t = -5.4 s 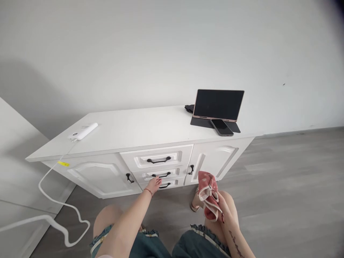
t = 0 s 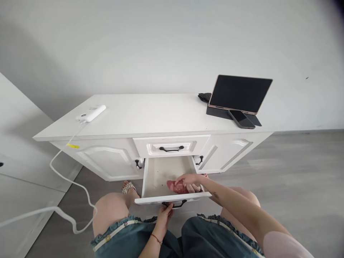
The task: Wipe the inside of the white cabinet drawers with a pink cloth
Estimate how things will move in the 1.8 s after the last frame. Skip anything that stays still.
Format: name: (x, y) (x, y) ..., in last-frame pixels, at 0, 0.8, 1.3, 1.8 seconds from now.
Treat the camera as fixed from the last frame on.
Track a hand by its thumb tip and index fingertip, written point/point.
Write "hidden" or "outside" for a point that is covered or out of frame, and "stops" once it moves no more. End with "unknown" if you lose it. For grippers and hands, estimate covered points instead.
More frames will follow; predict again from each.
pink patterned cloth: (180, 187) (167, 198) (141, 195) (162, 184)
left hand: (173, 203)/(169, 205) (171, 203)/(169, 206) (153, 188)/(155, 184) unknown
right hand: (180, 184)/(174, 184) (172, 204)/(164, 205) (142, 206)/(135, 204) (165, 192)/(158, 193)

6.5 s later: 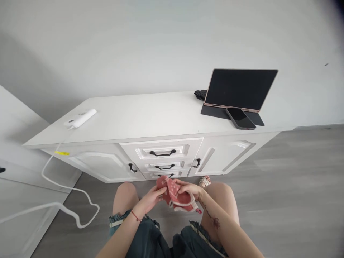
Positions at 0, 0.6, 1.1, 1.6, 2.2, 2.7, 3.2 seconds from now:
pink patterned cloth: (177, 195) (171, 204) (158, 203) (160, 205) (165, 202) (168, 221) (170, 212)
left hand: (166, 187)/(168, 184) (165, 202)/(163, 198) (159, 196)/(155, 190) (160, 207)/(158, 201) (160, 213)/(164, 218) (160, 218)/(163, 224) (154, 198)/(155, 195)
right hand: (174, 190)/(170, 186) (175, 191)/(170, 187) (169, 202)/(160, 186) (174, 192)/(174, 188) (180, 184)/(177, 180) (170, 229)/(157, 205) (168, 212)/(161, 202)

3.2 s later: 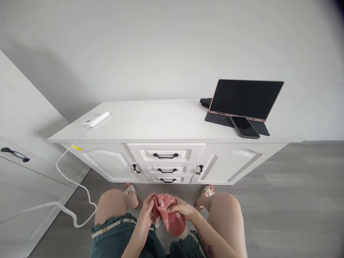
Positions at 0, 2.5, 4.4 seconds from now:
pink patterned cloth: (169, 214) (205, 216) (159, 185)
white top drawer with black handle: (166, 153) (162, 171) (161, 185)
left hand: (155, 198)/(156, 196) (163, 186)/(159, 189) (161, 208)/(160, 213)
right hand: (167, 213)/(161, 203) (212, 196)/(200, 187) (171, 193)/(158, 191)

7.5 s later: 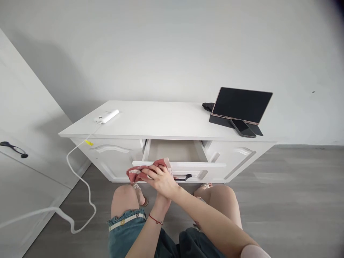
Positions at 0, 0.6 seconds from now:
pink patterned cloth: (148, 171) (198, 173)
left hand: (167, 172)/(172, 167) (173, 177)/(172, 178)
right hand: (146, 181)/(139, 174) (199, 179)/(190, 178)

